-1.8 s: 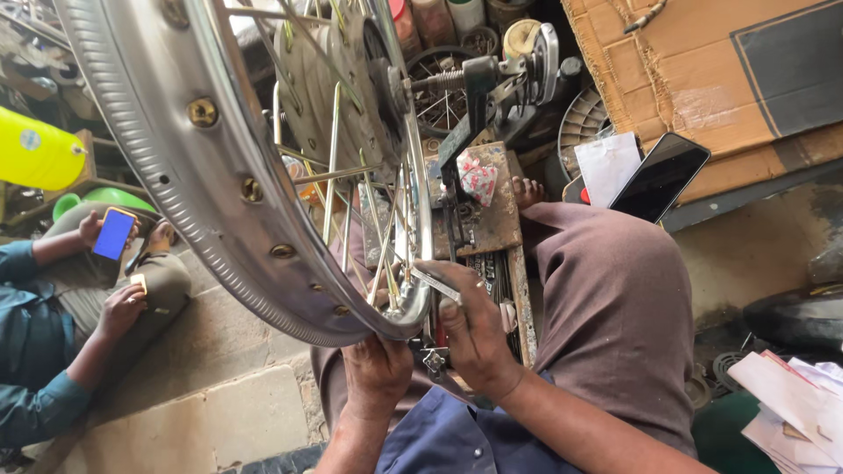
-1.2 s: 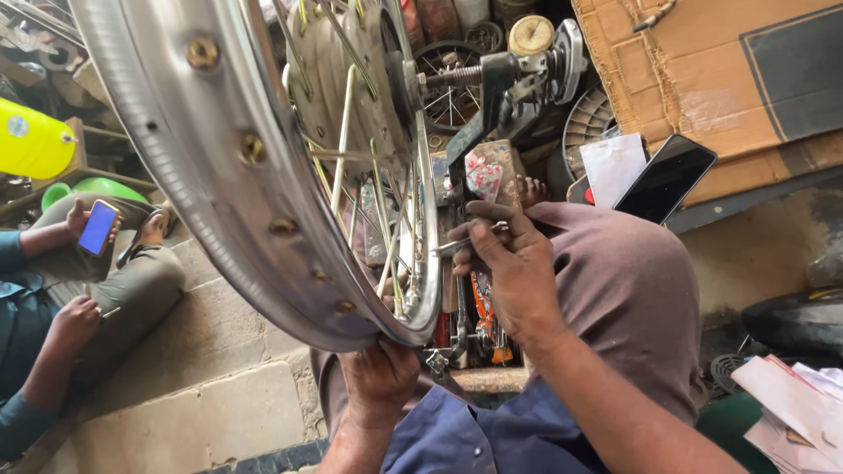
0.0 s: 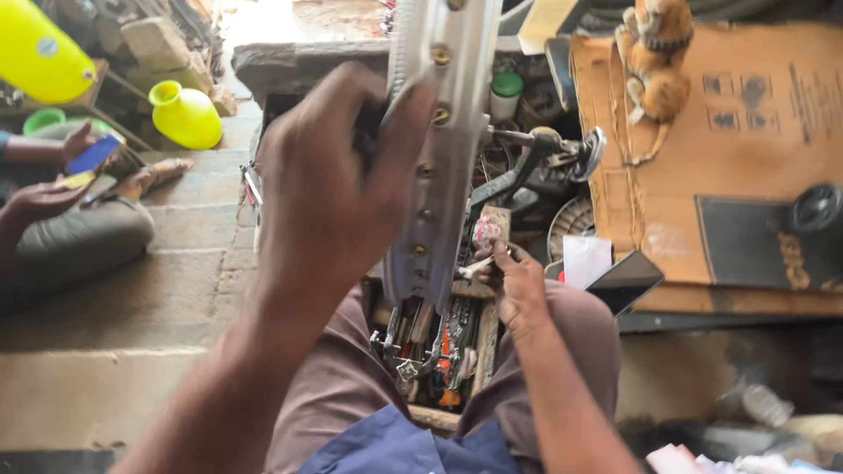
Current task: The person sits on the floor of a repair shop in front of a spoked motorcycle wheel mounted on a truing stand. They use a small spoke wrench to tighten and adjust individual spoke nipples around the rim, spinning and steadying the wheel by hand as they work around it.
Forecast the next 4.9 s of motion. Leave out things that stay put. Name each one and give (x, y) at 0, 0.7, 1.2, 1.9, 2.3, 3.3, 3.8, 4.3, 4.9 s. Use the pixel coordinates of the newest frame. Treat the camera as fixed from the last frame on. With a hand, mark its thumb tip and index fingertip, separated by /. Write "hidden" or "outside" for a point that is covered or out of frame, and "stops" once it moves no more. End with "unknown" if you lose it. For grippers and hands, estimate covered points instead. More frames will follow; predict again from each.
spoked chrome motorcycle wheel: (441, 118) (447, 119) (437, 124) (429, 127) (430, 128) (421, 131) (380, 130) (366, 124) (366, 127)
small metal spoke wrench: (482, 265) (489, 248) (485, 248) (481, 249) (481, 249) (474, 254) (477, 247) (457, 265) (443, 268)
left hand: (408, 107)/(390, 146) (381, 340)/(369, 317) (396, 313)/(390, 290) (413, 310)/(405, 291) (414, 310)/(406, 292) (389, 273)/(378, 256) (375, 239)/(370, 218) (402, 246)/(406, 232) (404, 243)/(403, 229)
right hand: (497, 232)/(488, 232) (480, 241)/(484, 237) unknown

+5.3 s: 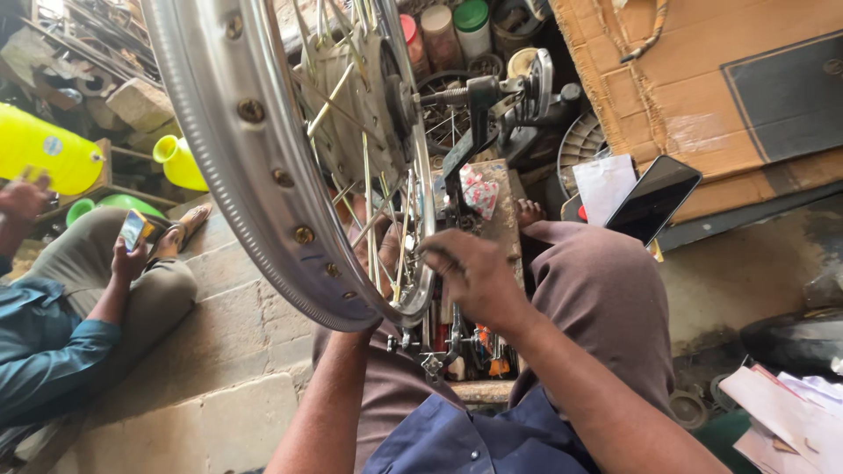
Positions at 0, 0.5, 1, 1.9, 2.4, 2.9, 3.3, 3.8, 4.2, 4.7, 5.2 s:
spoked chrome motorcycle wheel: (314, 125) (309, 110) (303, 117) (308, 120) (304, 128) (287, 126) (282, 127) (306, 122) (301, 123) (306, 118) (291, 118)
small metal spoke wrench: (429, 250) (443, 238) (452, 250) (447, 247) (437, 273) (460, 248) (422, 253) (449, 238) (427, 254) (459, 251) (430, 275)
left hand: (395, 228)/(365, 198) (396, 225)/(393, 215) (380, 249)/(396, 247) (393, 277)/(392, 242) (378, 254)/(394, 253) (365, 245)/(383, 239) (366, 236)/(374, 234) (374, 233)/(381, 226) (376, 240)/(369, 212) (361, 256)/(366, 220) (361, 248)/(382, 241)
right hand: (430, 250)/(427, 241) (435, 221)/(429, 213) (463, 237)/(451, 223) (473, 230)/(462, 221) (437, 263)/(439, 225) (478, 226)/(469, 220) (423, 256)/(420, 247) (460, 228)/(460, 220) (419, 256)/(420, 242) (468, 232)/(464, 224) (433, 275)/(426, 252)

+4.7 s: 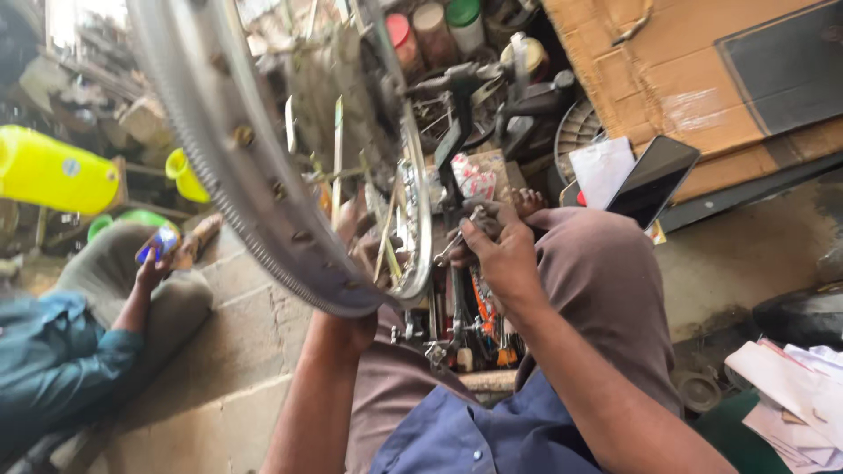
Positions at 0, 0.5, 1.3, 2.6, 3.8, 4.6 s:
spoked chrome motorcycle wheel: (300, 116) (287, 116) (338, 103) (298, 118) (289, 119) (304, 123)
small metal spoke wrench: (457, 238) (428, 261) (445, 245) (437, 239) (428, 236) (425, 248)
left hand: (360, 246)/(365, 213) (361, 239)/(381, 232) (392, 237)/(399, 218) (388, 245)/(399, 233) (362, 245)/(376, 231) (375, 238)/(392, 227)
right hand: (465, 220)/(462, 212) (431, 261)/(423, 239) (441, 237)/(438, 214) (437, 222)/(429, 214) (455, 218)/(443, 208) (431, 243)/(420, 235)

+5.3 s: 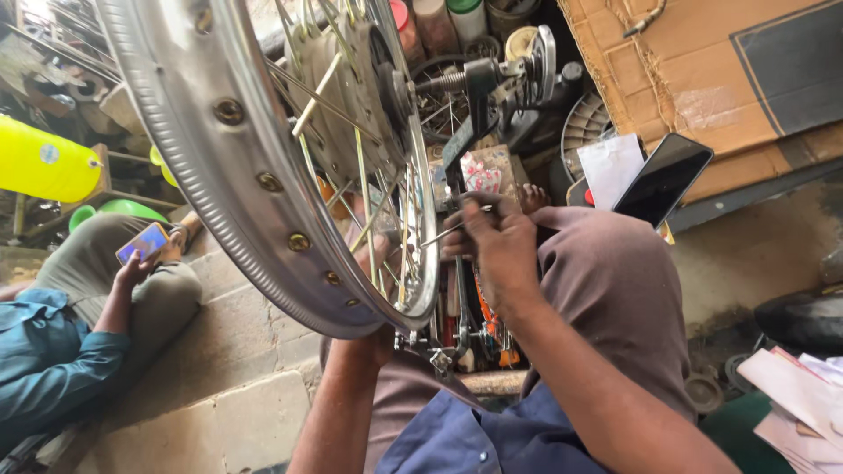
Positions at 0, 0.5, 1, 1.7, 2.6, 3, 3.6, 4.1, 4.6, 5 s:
spoked chrome motorcycle wheel: (303, 118) (298, 125) (307, 116) (389, 81) (369, 92) (363, 97) (300, 117) (312, 111) (294, 117) (296, 121)
small metal spoke wrench: (450, 230) (447, 240) (508, 245) (478, 203) (478, 214) (478, 218) (467, 204) (477, 205) (435, 237) (426, 241)
left hand: (381, 242)/(372, 202) (381, 253)/(361, 218) (215, 215)/(251, 186) (392, 316)/(371, 293) (400, 305)/(381, 279) (400, 307)/(395, 289) (322, 261)/(323, 265) (383, 217)/(385, 200) (392, 220)/(397, 208) (389, 222)/(401, 222)
right hand: (465, 208)/(461, 202) (446, 213)/(442, 207) (512, 203)/(505, 205) (455, 198)/(466, 177) (449, 200)/(462, 180) (450, 200)/(462, 184) (434, 204)/(462, 185) (475, 202)/(474, 185) (439, 223)/(435, 216) (433, 222)/(421, 222)

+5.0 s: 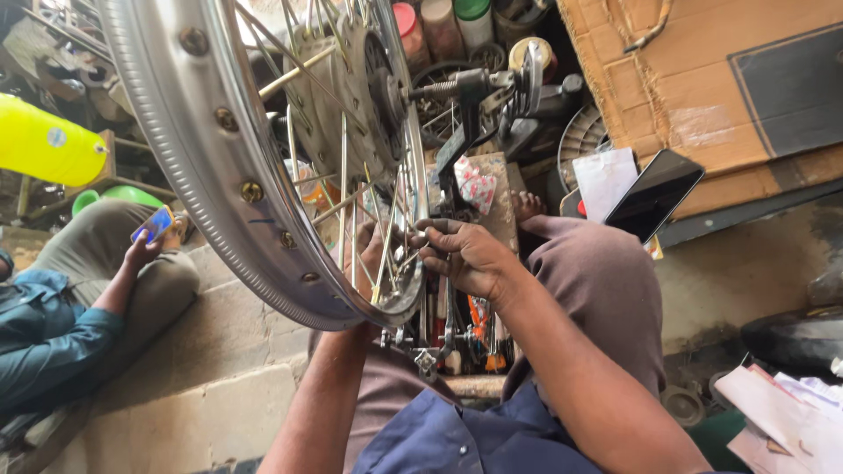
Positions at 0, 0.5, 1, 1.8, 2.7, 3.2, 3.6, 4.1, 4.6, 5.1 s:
spoked chrome motorcycle wheel: (296, 118) (305, 115) (308, 114) (304, 111) (407, 154) (373, 142) (334, 112) (273, 98) (269, 99) (308, 113)
small metal spoke wrench: (419, 242) (404, 262) (422, 250) hidden hidden hidden hidden (448, 260) (416, 267) (421, 263)
left hand: (383, 222)/(395, 223) (384, 217)/(378, 201) (388, 214)/(366, 193) (373, 237)/(385, 234) (417, 281)/(411, 261) (405, 269)/(413, 259) (389, 232)/(390, 211) (365, 222)/(377, 204) (390, 245)/(384, 207) (391, 220)/(391, 195)
right hand: (427, 224)/(415, 223) (401, 253)/(403, 238) (423, 241)/(419, 234) (486, 194)/(474, 200) (458, 300)/(469, 306) (459, 303)/(466, 317) (468, 300)/(471, 310) (452, 268)/(446, 252) (417, 271)/(413, 260) (424, 268)/(422, 255)

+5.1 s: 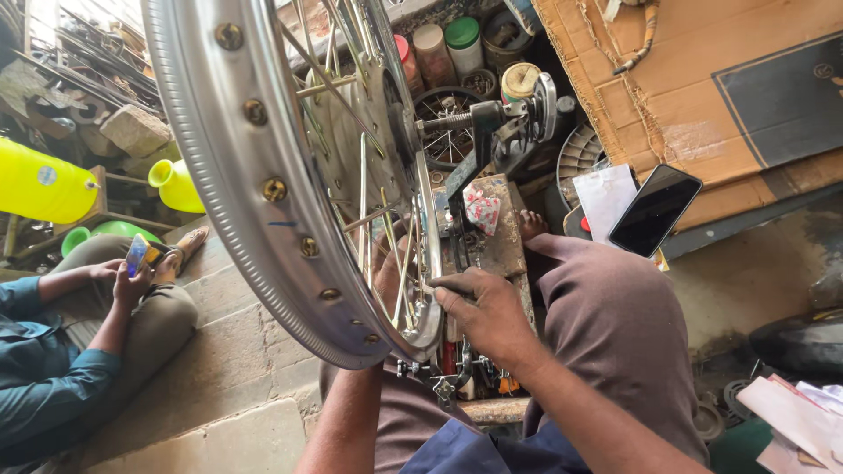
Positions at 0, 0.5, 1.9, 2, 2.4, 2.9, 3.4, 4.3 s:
spoked chrome motorcycle wheel: (316, 147) (320, 145) (318, 140) (317, 140) (295, 140) (293, 140) (289, 145) (287, 143)
small metal spoke wrench: (435, 290) (430, 276) (433, 303) (434, 294) (454, 310) (444, 294) (425, 294) (435, 300)
left hand: (401, 247)/(399, 223) (404, 237)/(363, 214) (392, 239)/(405, 232) (389, 240)/(394, 224) (366, 246)/(393, 246) (369, 257)/(406, 256) (356, 269)/(393, 259) (382, 252)/(381, 266)
right hand: (439, 294)/(435, 281) (432, 281)/(428, 268) (451, 260)/(420, 249) (442, 248)/(429, 250) (466, 309)/(458, 297) (451, 281)/(443, 253) (442, 273)/(426, 254) (443, 297)/(433, 281)

